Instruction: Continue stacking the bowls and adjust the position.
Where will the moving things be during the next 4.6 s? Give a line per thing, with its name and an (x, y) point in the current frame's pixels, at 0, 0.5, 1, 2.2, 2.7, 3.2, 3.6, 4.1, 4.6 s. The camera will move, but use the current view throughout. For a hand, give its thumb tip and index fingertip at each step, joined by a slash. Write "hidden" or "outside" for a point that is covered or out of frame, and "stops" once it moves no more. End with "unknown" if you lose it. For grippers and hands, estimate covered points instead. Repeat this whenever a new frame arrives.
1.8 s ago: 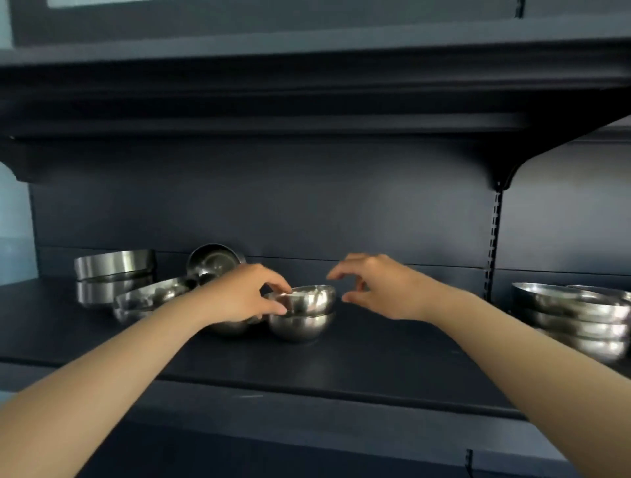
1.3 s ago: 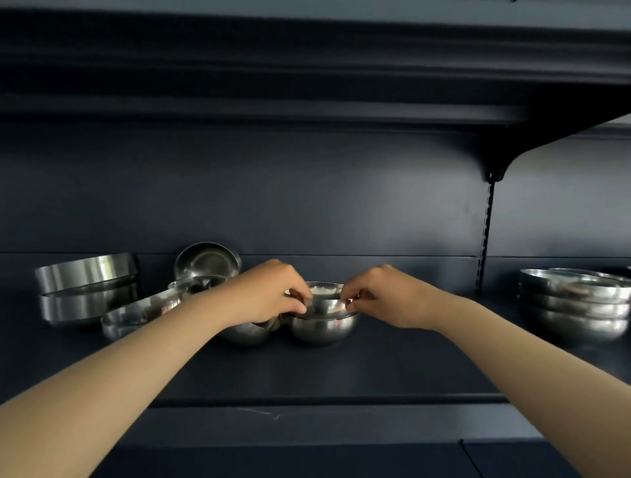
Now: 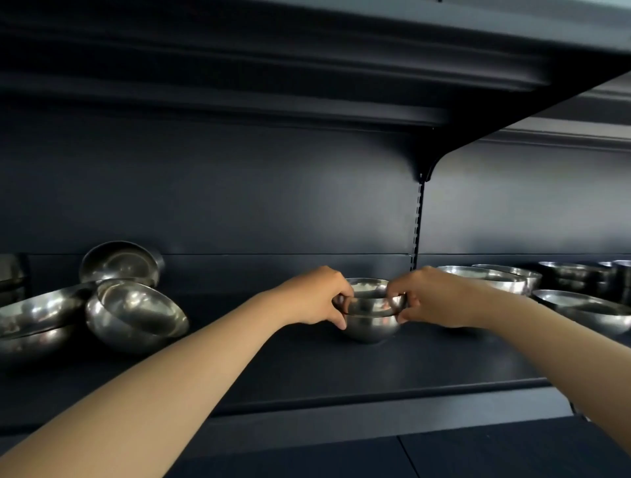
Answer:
stack of two round steel bowls: (371, 309) (401, 315) (386, 305) stops
round steel bowl: (137, 316) (137, 316) (133, 327) (318, 318) (328, 321) stops
stack of two round steel bowls: (37, 325) (37, 325) (37, 325) (37, 325) (37, 325) (30, 329) (13, 328) (14, 331) (109, 303)
left hand: (348, 327)/(340, 315) (351, 318)/(368, 284) (93, 339)/(132, 306) (290, 331)/(292, 324) (231, 312)/(245, 295) outside outside outside (81, 326)/(69, 317)
right hand: (395, 318)/(394, 311) (406, 302)/(393, 293) (144, 347)/(139, 323) (330, 320)/(321, 327) (298, 303)/(285, 302) (29, 303)/(13, 301) (18, 314)/(20, 317) (26, 346)/(28, 330) (141, 317)/(147, 307)

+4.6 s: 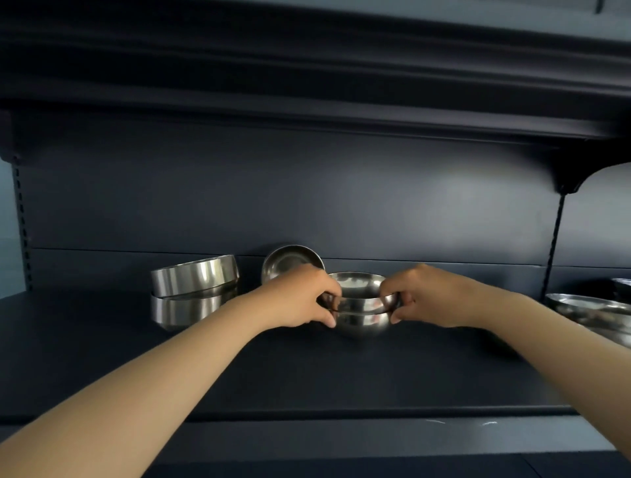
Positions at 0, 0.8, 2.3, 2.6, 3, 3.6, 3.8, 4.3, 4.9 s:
stack of two round steel bowls: (360, 305) (436, 317) stops
round steel bowl: (279, 290) (279, 290) (299, 302) (302, 302) (337, 303) (345, 297) (330, 295) (353, 289) (353, 289)
left hand: (340, 324)/(331, 315) (361, 301)/(371, 273) (292, 306)/(291, 302) (295, 307)/(295, 303) (327, 307)/(328, 304) (336, 299)/(338, 294) (280, 281)/(292, 273) (253, 286)/(265, 278) (255, 284)/(264, 283)
right hand: (388, 318)/(391, 310) (440, 295)/(419, 298) (309, 300)/(301, 303) (312, 302)/(305, 305) (349, 300)/(337, 303) (360, 292)/(353, 292) (333, 282)/(326, 282) (314, 267)/(309, 263) (324, 273)/(318, 268)

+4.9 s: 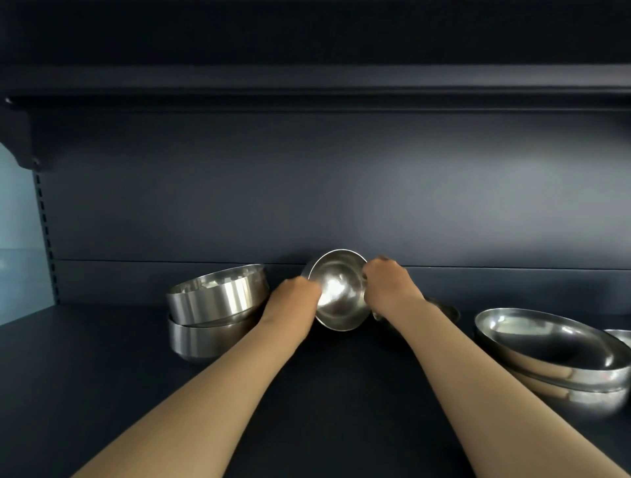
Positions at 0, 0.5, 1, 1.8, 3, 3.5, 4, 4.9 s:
straight-sided steel bowl: (339, 290) (327, 347) (391, 407) (287, 403) (287, 403) (328, 389) (227, 242) (203, 270)
left hand: (295, 302)/(305, 299) (324, 343)/(314, 346) (376, 386)/(369, 382) (177, 306)/(189, 284) (165, 340)/(171, 334) (319, 404)/(344, 344) (230, 251)/(235, 238) (182, 278)/(190, 260)
right hand: (379, 287)/(369, 280) (363, 339)/(355, 324) (420, 391)/(428, 398) (211, 283)/(200, 267) (262, 330)/(263, 303) (366, 424)/(355, 382) (267, 255)/(265, 249) (217, 278)/(212, 263)

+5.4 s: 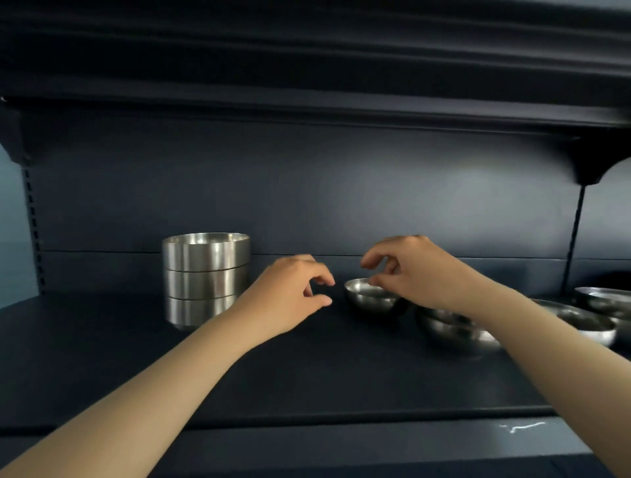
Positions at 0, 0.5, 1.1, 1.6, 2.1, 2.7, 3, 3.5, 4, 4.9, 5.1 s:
round steel bowl: (577, 323) (577, 323) (577, 323) (577, 323) (577, 323) (577, 323) (577, 323) (577, 323) (576, 323) (585, 274) outside
stack of two round steel bowls: (458, 328) (478, 318) (467, 316) (384, 258) (378, 277) (375, 278) (375, 278) (362, 277) stops
left hand: (332, 297)/(337, 284) (456, 336)/(458, 306) (454, 337)/(446, 329) (372, 280)/(375, 271) (369, 294)/(367, 285) (374, 281)/(364, 280) (375, 283)/(367, 281) (466, 250)/(465, 247) (545, 336)/(540, 317) (547, 290)/(546, 279) (595, 280)/(609, 269)
right hand: (366, 279)/(359, 268) (517, 329)/(507, 316) (507, 333)/(508, 326) (416, 268)/(408, 262) (409, 284)/(403, 278) (404, 287)/(400, 283) (401, 279)/(404, 279) (473, 240)/(472, 239) (500, 262)/(497, 261) (571, 248)/(577, 265) outside

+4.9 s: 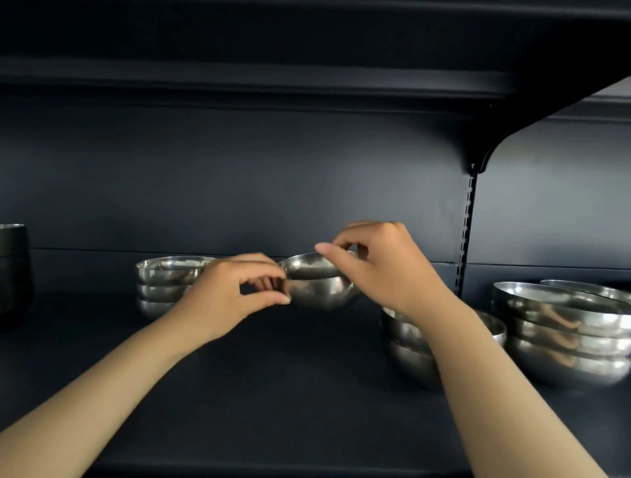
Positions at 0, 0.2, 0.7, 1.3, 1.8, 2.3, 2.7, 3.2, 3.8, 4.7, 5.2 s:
stack of two round steel bowls: (434, 350) (434, 350) (434, 350) (434, 350) (434, 350) (434, 350) (440, 355) (399, 334) (394, 334) stops
round steel bowl: (318, 280) (373, 271) (429, 287) (433, 303) (436, 310) (440, 311) (440, 310) (397, 296) stops
left hand: (291, 300)/(293, 286) (348, 288)/(353, 274) (411, 301)/(423, 291) (415, 320)/(426, 306) (419, 323)/(433, 304) (430, 336)/(438, 308) (438, 376)/(421, 325) (391, 336)/(385, 308) (405, 337)/(346, 261) (440, 297)/(424, 243) (613, 370)/(588, 292)
right hand: (316, 245)/(334, 269) (379, 250)/(395, 270) (455, 292)/(477, 301) (452, 312)/(478, 320) (455, 319)/(481, 324) (461, 334)/(475, 328) (469, 365)/(466, 332) (421, 304)/(423, 308) (423, 298)/(420, 302) (456, 277)/(451, 275) (630, 331)/(612, 314)

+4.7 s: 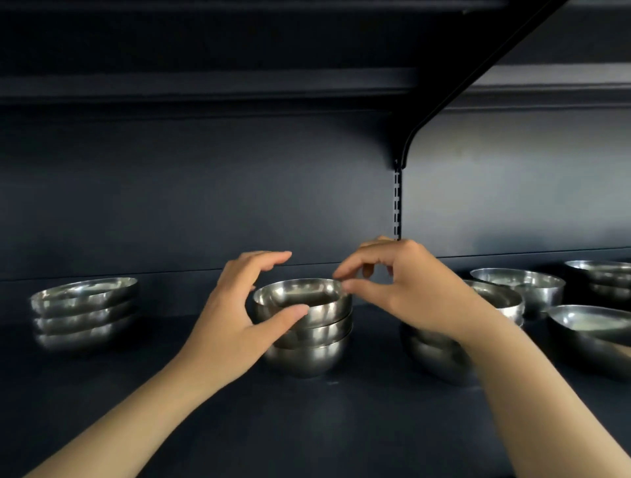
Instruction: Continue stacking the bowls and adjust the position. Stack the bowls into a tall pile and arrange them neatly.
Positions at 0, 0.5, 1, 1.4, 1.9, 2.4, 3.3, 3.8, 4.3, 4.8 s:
stack of three round steel bowls: (458, 337) (503, 332) (462, 322) (438, 316) (425, 312) stops
round steel bowl: (593, 337) (593, 337) (593, 337) (593, 337) (583, 342) (584, 344) outside stops
straight-sided steel bowl: (521, 290) (521, 290) (521, 290) (521, 290) (521, 290) (521, 290) (521, 290) (528, 288) (604, 246) outside
left hand: (315, 308)/(298, 253) (489, 366)/(472, 287) (471, 364)/(449, 304) (464, 335)/(444, 285) outside outside (618, 297)/(601, 290) (528, 306)/(513, 294) (601, 255)/(594, 254) outside
right hand: (338, 284)/(332, 283) (498, 326)/(485, 310) (473, 330)/(474, 325) (467, 303)/(446, 287) outside outside (606, 278)/(589, 272) (557, 288)/(536, 288) outside/(616, 242) outside

